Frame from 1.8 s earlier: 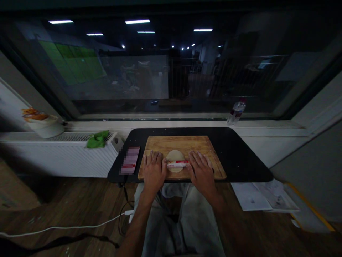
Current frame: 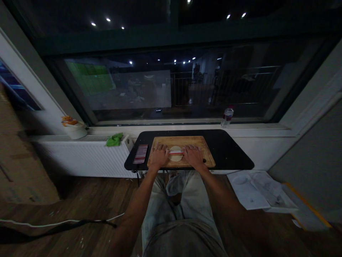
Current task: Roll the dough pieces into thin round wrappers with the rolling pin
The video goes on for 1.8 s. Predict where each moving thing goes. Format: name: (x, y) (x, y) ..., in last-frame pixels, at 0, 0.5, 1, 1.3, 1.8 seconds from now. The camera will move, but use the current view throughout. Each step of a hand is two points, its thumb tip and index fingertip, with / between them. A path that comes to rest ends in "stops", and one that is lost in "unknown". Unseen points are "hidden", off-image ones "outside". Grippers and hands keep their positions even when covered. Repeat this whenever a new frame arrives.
left hand: (167, 148)/(166, 146) (167, 156)/(165, 151) (167, 148)/(166, 147) (167, 148)/(166, 146) (166, 143)/(164, 142)
right hand: (184, 147)/(185, 147) (185, 157)/(186, 149) (183, 149)/(184, 143) (182, 146)/(183, 145) (181, 142)/(183, 143)

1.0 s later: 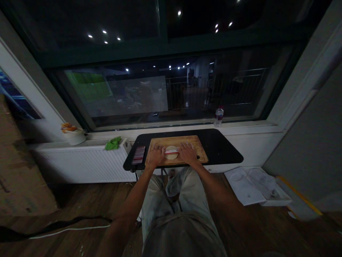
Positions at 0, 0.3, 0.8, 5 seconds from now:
right hand: (178, 148)/(180, 144) (177, 146)/(179, 145) (177, 143)/(178, 144) (176, 142)/(178, 136)

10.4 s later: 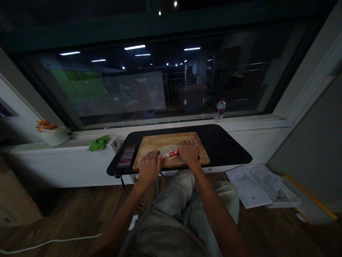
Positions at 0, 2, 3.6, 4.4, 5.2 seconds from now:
wooden rolling pin with red and white label: (169, 154) (167, 144) (167, 145) (165, 146) (166, 149)
right hand: (182, 144)/(183, 143) (178, 141)/(180, 138) (175, 141)/(179, 142) (175, 142)/(178, 144) (174, 142)/(174, 144)

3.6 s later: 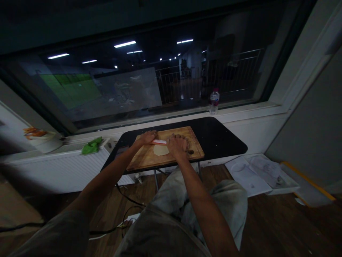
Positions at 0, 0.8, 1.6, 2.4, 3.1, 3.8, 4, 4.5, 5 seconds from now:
wooden rolling pin with red and white label: (161, 142) (160, 144) (160, 147) (161, 151) (163, 149) (165, 151) stops
right hand: (169, 137)/(173, 138) (169, 138)/(173, 140) (168, 138)/(169, 141) (169, 139)/(170, 140) (172, 141)/(172, 138) (175, 146)/(174, 140) (175, 147)/(175, 141) (175, 149)/(174, 142) (175, 151)/(174, 144)

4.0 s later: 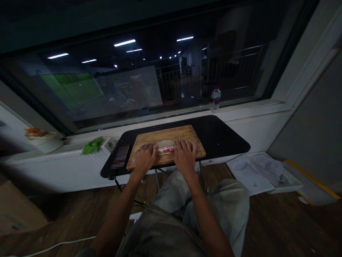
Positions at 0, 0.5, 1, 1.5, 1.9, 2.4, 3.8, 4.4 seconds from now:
wooden rolling pin with red and white label: (166, 150) (165, 151) (165, 152) (165, 154) (165, 151) (163, 146) (164, 135) (164, 134)
left hand: (156, 146)/(154, 146) (155, 147)/(154, 146) (155, 151)/(155, 149) (156, 156)/(155, 155) (156, 149)/(155, 148) (155, 142)/(153, 145) (167, 151)/(167, 140) (163, 147)/(161, 139)
right hand: (176, 146)/(175, 139) (176, 148)/(175, 141) (176, 150)/(175, 143) (176, 153)/(175, 146) (174, 147)/(174, 141) (171, 138)/(171, 137) (177, 138)/(176, 133) (177, 138)/(176, 133)

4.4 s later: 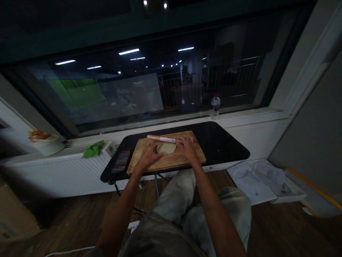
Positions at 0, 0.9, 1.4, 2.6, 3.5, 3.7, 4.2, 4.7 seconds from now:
wooden rolling pin with red and white label: (165, 139) (167, 143) (167, 144) (167, 146) (168, 149) (168, 150) (168, 154) (167, 155)
left hand: (164, 152)/(162, 144) (155, 143)/(158, 140) (156, 145)/(156, 145) (153, 149)/(154, 147) (154, 149)/(154, 150) (155, 151)/(154, 151) (153, 153)/(154, 154) (154, 154)/(153, 155)
right hand: (178, 143)/(177, 138) (178, 140)/(176, 142) (179, 142)/(176, 140) (182, 144)/(177, 143) (180, 149)/(178, 145) (181, 151)/(178, 146) (181, 155)/(179, 149) (181, 157)/(179, 151)

